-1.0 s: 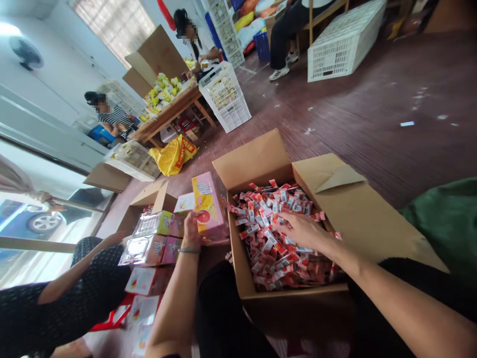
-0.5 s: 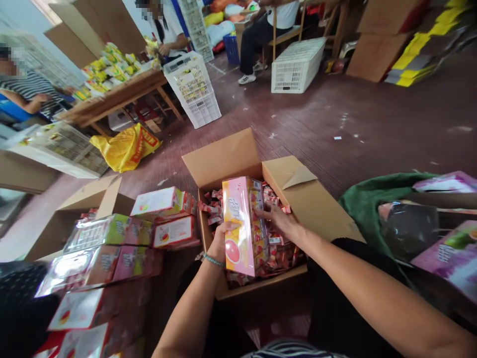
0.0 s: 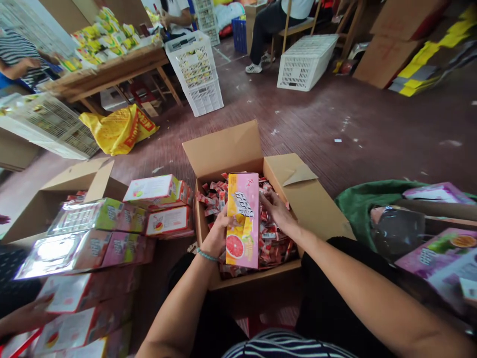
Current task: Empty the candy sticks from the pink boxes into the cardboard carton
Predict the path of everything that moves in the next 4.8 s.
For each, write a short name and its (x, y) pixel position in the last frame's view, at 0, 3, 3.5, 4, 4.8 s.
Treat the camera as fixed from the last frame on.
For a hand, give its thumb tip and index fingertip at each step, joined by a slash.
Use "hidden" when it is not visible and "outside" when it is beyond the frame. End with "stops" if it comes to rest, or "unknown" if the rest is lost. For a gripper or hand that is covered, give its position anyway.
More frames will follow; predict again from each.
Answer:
pink grapefruit candy box: (242, 220) (201, 194) (205, 198) (215, 196) (220, 201)
clear plastic tray: hidden (226, 180) (241, 186) (262, 197) hidden
right hand: (259, 193)/(261, 200) (245, 224)/(246, 190) (238, 225)/(239, 189) (251, 201)/(242, 187) (265, 187)/(241, 191)

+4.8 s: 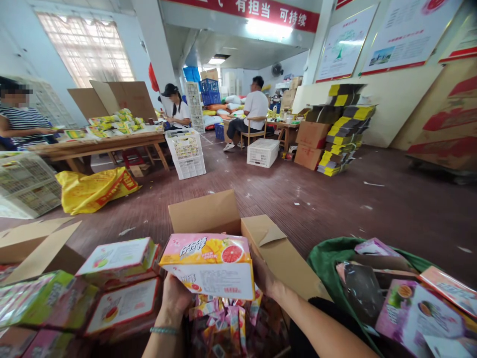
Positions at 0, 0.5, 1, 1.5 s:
pink grapefruit candy box: (208, 265) (207, 265) (204, 264) (198, 260)
left hand: (183, 265)/(187, 243) (181, 264)/(188, 241) (179, 263)/(186, 240) (171, 264)/(178, 244)

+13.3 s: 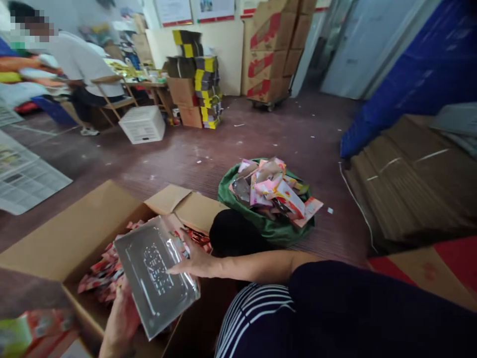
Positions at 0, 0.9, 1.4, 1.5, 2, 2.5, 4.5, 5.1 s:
green and pink lime candy box: hidden hidden outside outside outside outside (105, 279) (103, 300)
clear plastic tray: (157, 273) (278, 225) hidden hidden hidden hidden hidden hidden
left hand: (127, 278)/(137, 268) (128, 290)/(131, 289) (124, 307)/(122, 308) (113, 314)/(113, 316) outside outside (102, 278)/(120, 257) (101, 281)/(123, 264)
right hand: (167, 267)/(179, 223) (293, 225)/(279, 218) unknown

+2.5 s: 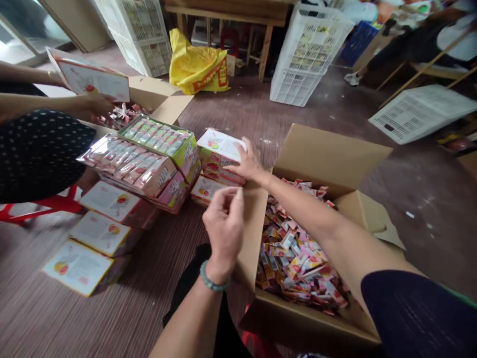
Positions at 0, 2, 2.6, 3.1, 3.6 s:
green and pink lime candy box: (221, 147) (425, 244) (422, 267) (366, 233) (378, 205)
left hand: (241, 194)/(241, 195) (371, 214)/(374, 210) (365, 213)/(374, 221) (317, 192)/(313, 197) (296, 185)/(314, 185)

